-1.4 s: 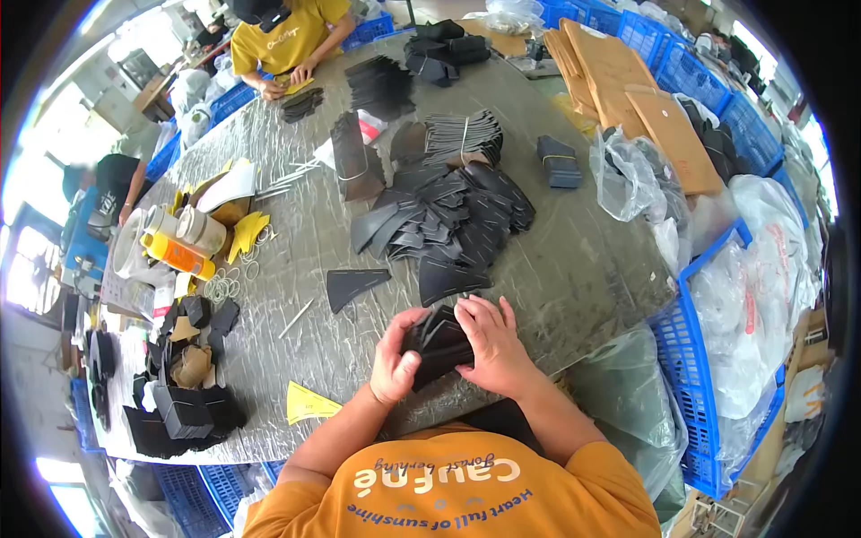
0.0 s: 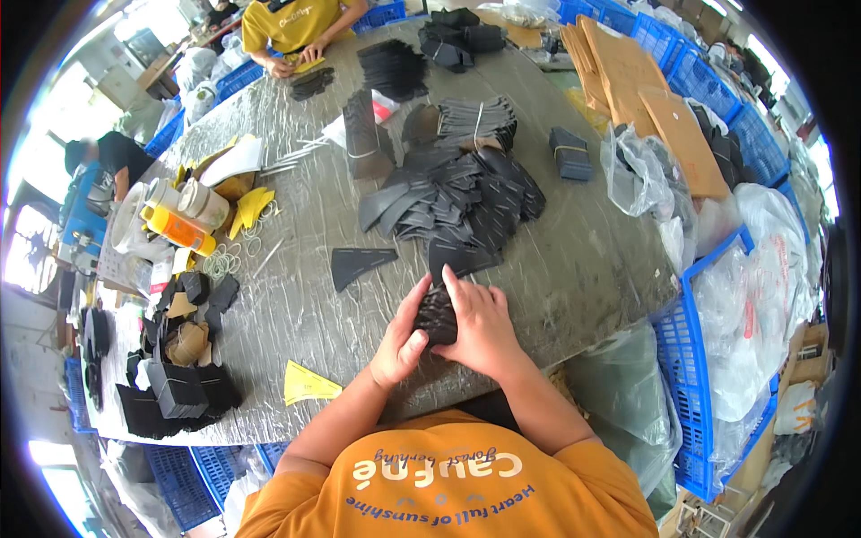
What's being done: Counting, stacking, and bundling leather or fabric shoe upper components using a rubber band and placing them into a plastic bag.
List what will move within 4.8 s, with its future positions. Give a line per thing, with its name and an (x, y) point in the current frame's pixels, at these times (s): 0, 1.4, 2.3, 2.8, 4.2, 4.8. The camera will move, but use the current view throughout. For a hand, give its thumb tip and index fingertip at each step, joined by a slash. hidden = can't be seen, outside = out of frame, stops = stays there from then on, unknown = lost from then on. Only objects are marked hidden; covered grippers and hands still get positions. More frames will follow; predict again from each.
stack of black leather pieces: (436, 315) (449, 314) (411, 350) (415, 343) (424, 335) (425, 327)
flared black leather piece: (358, 265) (358, 265) (364, 268) (382, 208) hidden hidden
small bunch of black leather pieces: (391, 210) (391, 210) (391, 210) (391, 210) (376, 319) (382, 309)
left hand: (424, 340)/(421, 281) (461, 368)/(428, 277) (355, 276)/(329, 250) (385, 268)/(388, 251) (416, 291)/(420, 254) (378, 332)/(368, 297)
right hand: (436, 348)/(448, 267) (444, 348)/(467, 277) (422, 375)/(412, 317) (420, 376)/(414, 317) (436, 366)/(428, 312) (442, 362)/(430, 303)

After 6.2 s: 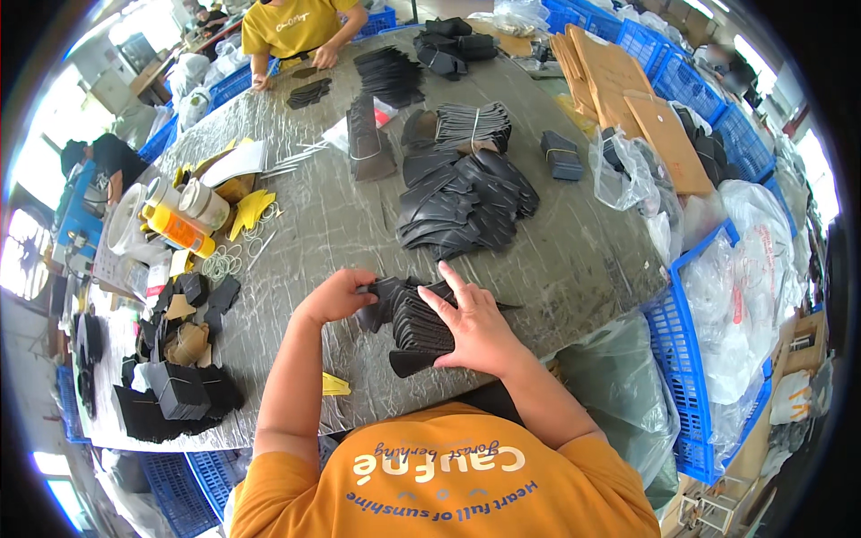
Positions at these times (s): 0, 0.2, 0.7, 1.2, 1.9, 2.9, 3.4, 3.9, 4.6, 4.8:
stack of black leather pieces: (424, 327) (424, 333) (427, 347) (423, 332) (416, 363) (406, 359) (411, 351) (417, 330) stops
small bunch of black leather pieces: (381, 303) (381, 311) (355, 294) (410, 297) hidden hidden hidden hidden hidden hidden
left hand: (368, 305)/(378, 288) (369, 310)/(385, 297) (348, 297)/(369, 283) (379, 290)/(411, 292) (411, 323)/(425, 324) (468, 286)/(478, 277) (388, 307)/(410, 309) (386, 347)/(397, 283) (405, 322)/(402, 280) (397, 339)/(401, 279)
right hand: (439, 361)/(421, 288) (441, 376)/(426, 301) (441, 378)/(428, 320) (435, 370)/(445, 311) (429, 397)/(418, 328) (419, 392)/(408, 326) (416, 399)/(421, 311) (424, 373)/(436, 289) (435, 370)/(450, 295) (428, 371)/(443, 295)

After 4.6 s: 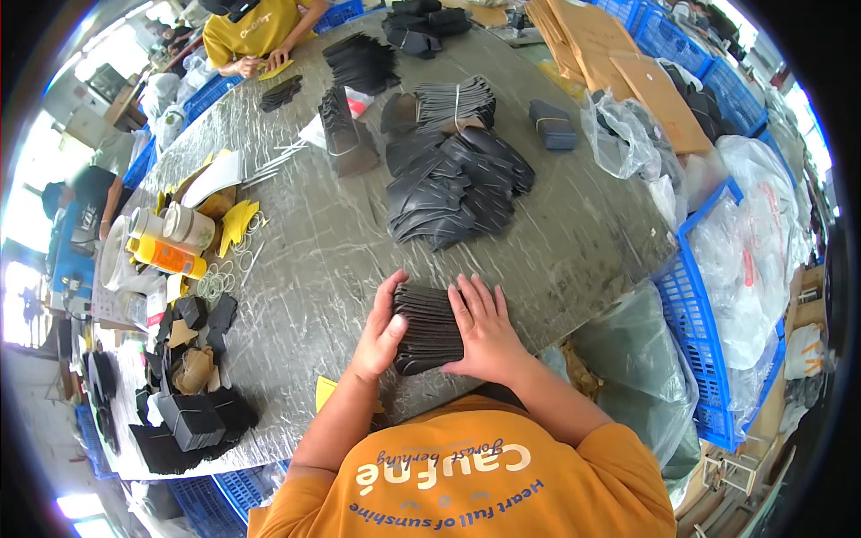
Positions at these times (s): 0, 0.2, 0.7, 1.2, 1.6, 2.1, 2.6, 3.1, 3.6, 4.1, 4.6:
stack of black leather pieces: (428, 328) (427, 328) (427, 333) (426, 326) (425, 329) (398, 365) (395, 362) (397, 368) (393, 357) stops
fanned bunch of black leather pieces: (425, 206) (425, 206) (425, 206) (437, 201) (423, 182) (384, 282) (387, 288) (384, 293) (378, 317) hidden hidden
left hand: (407, 321)/(400, 276) (401, 341)/(399, 275) (406, 352)/(398, 282) (406, 235)/(419, 183) (389, 221)/(391, 181) (358, 293)/(356, 258) (368, 288)/(384, 252) (365, 321)/(365, 289) (343, 318)/(373, 303) (366, 304)/(380, 287) (361, 309)/(381, 302)
right hand: (446, 363)/(451, 286) (439, 365)/(445, 287) (442, 362)/(435, 285) (441, 359)/(435, 285) (438, 363)/(433, 288) (421, 394)/(391, 330) (417, 388)/(390, 325) (421, 392)/(389, 332) (420, 400)/(396, 323) (420, 397)/(393, 318) (417, 397)/(389, 322)

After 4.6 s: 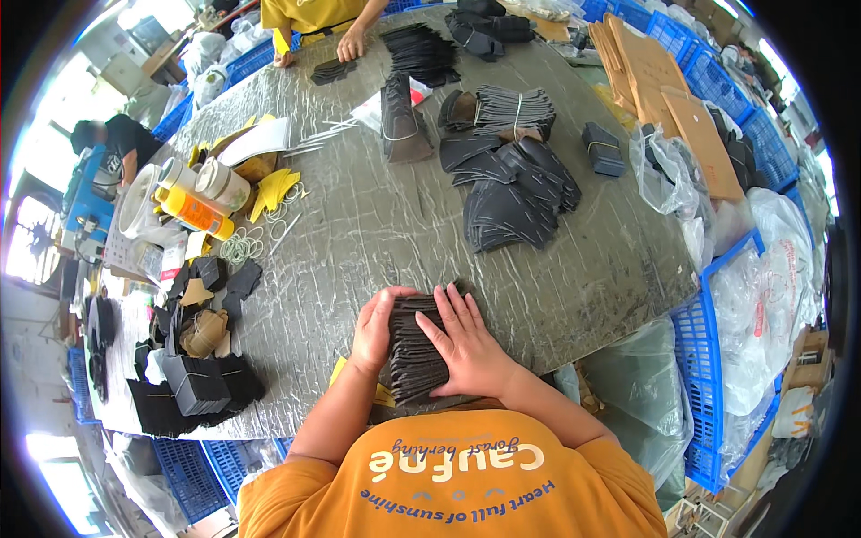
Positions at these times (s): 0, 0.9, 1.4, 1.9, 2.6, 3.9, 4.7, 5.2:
left hand: (394, 297)/(413, 293) (417, 348)/(393, 288) (356, 323)/(381, 314) (389, 345)/(392, 335) (385, 354)/(394, 339) (390, 366)/(399, 343) (380, 356)/(398, 343) (392, 373)/(398, 348)
right hand: (433, 392)/(421, 314) (436, 394)/(421, 305) (450, 383)/(401, 325) (442, 375)/(404, 351) (438, 376)/(407, 356) (445, 379)/(411, 358) (446, 379)/(413, 360) (446, 383)/(417, 363)

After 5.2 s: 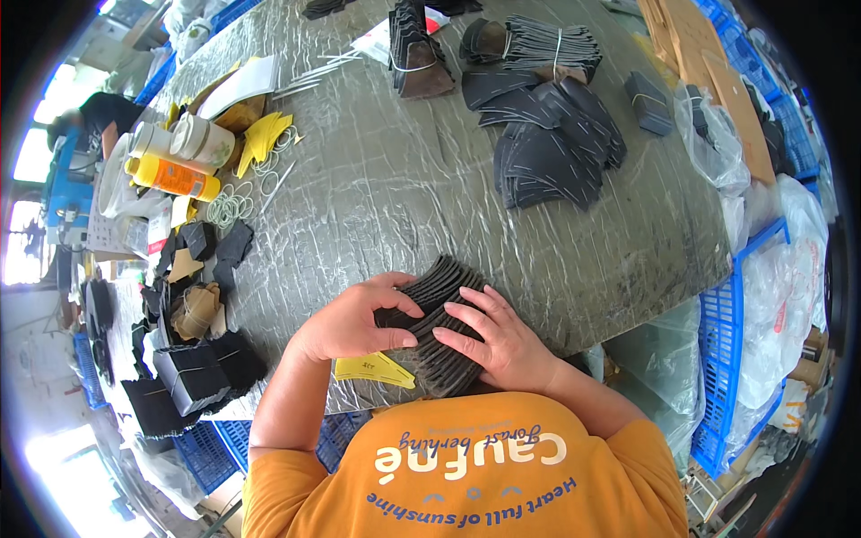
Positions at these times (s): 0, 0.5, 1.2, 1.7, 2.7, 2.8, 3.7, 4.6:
left hand: (409, 348)/(415, 317) (412, 337)/(417, 316) (410, 339)/(422, 322) (404, 337)/(422, 325) (407, 345)/(427, 327) (404, 343)/(427, 330) (409, 347)/(428, 337) (412, 371)/(427, 342)
right hand: (468, 356)/(436, 335) (466, 356)/(436, 337) (468, 357)/(437, 337) (469, 357)/(440, 339) (471, 361)/(445, 346) (471, 361)/(445, 346) (469, 364)/(447, 350) (469, 366)/(452, 356)

